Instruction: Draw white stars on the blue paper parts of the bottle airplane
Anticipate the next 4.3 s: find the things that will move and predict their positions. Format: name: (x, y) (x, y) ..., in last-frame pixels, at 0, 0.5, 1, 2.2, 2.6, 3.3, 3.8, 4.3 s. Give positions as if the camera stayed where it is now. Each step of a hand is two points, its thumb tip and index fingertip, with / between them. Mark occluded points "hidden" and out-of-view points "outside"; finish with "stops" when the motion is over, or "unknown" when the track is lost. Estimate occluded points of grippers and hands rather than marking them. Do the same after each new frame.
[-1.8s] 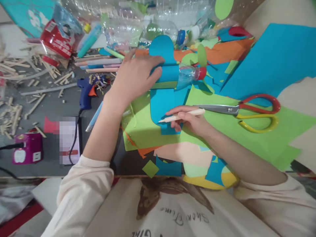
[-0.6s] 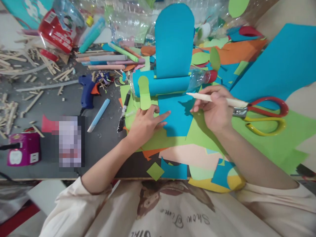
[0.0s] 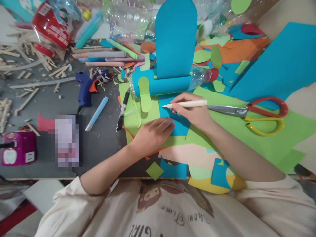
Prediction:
white marker pen: (185, 104) (182, 106) (182, 106) (198, 101) (202, 99) (218, 102) (204, 110) (212, 107)
right hand: (170, 105)/(171, 107) (167, 108)/(167, 109) (168, 108)/(168, 111) (182, 104)/(182, 106) (185, 101)/(188, 104) (201, 93)/(192, 101) (184, 107)/(188, 108) (192, 99)/(194, 105)

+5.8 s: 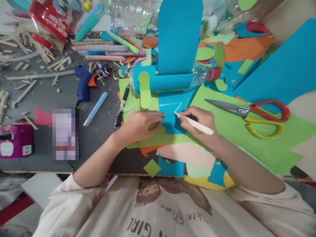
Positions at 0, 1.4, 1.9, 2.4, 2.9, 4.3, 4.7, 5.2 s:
white marker pen: (194, 123) (206, 115) (192, 104) (189, 104) (189, 107) (186, 122) (185, 124) (196, 102)
left hand: (160, 121)/(160, 127) (157, 123)/(157, 130) (157, 122)/(157, 128) (157, 121)/(158, 126) (157, 121)/(158, 126) (155, 116)/(158, 117) (155, 116)/(158, 116) (151, 117)/(161, 115)
right hand: (178, 118)/(181, 122) (188, 107)/(187, 112) (179, 102)/(178, 99) (176, 103)/(175, 100) (176, 105)/(174, 106) (172, 122)/(172, 126) (172, 124)/(172, 128) (183, 101)/(180, 99)

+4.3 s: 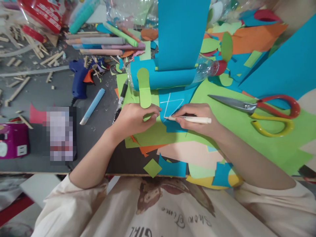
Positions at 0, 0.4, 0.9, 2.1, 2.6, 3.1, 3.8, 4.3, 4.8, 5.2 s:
white marker pen: (189, 119) (187, 121) (199, 98) (200, 103) (206, 106) (208, 106) (213, 99) (182, 108) (182, 109) (190, 110)
right hand: (173, 120)/(173, 124) (173, 122)/(173, 126) (185, 97)/(181, 95) (185, 99)/(185, 106) (188, 99)/(193, 112) (189, 101)/(199, 113) (211, 81)/(194, 102) (172, 110)/(168, 108) (171, 109)/(166, 109) (179, 108)/(179, 115)

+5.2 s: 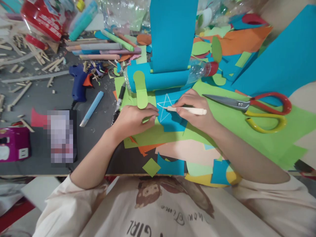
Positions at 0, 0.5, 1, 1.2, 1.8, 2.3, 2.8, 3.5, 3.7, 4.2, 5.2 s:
white marker pen: (186, 110) (196, 110) (203, 110) (203, 110) (205, 98) (192, 97) (189, 98) (190, 98) stops
right hand: (175, 108)/(175, 114) (185, 109)/(187, 116) (189, 105)/(197, 117) (189, 105)/(198, 116) (211, 79)/(189, 97) (177, 96)/(178, 97) (176, 97)/(175, 98) (179, 96)/(177, 98) (177, 97)/(175, 99) (180, 96)/(178, 100) (178, 97)/(177, 101)

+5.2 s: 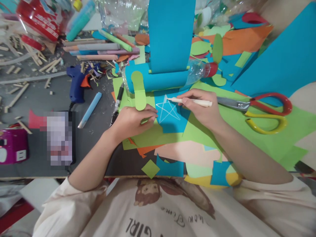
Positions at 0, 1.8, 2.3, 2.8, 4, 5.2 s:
white marker pen: (190, 101) (196, 100) (179, 108) (178, 108) (180, 108) (182, 109)
right hand: (177, 98)/(176, 102) (186, 96)/(183, 101) (170, 110)/(167, 109) (169, 110)/(166, 109) (170, 110)/(167, 110) (172, 108)/(169, 110)

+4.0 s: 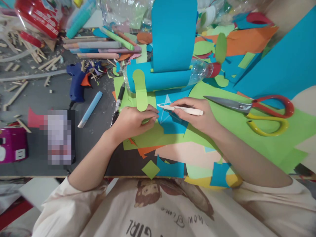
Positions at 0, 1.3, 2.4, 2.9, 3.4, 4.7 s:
right hand: (172, 111)/(169, 110) (173, 109)/(170, 110) (173, 109)/(171, 111) (174, 108)/(172, 110) stops

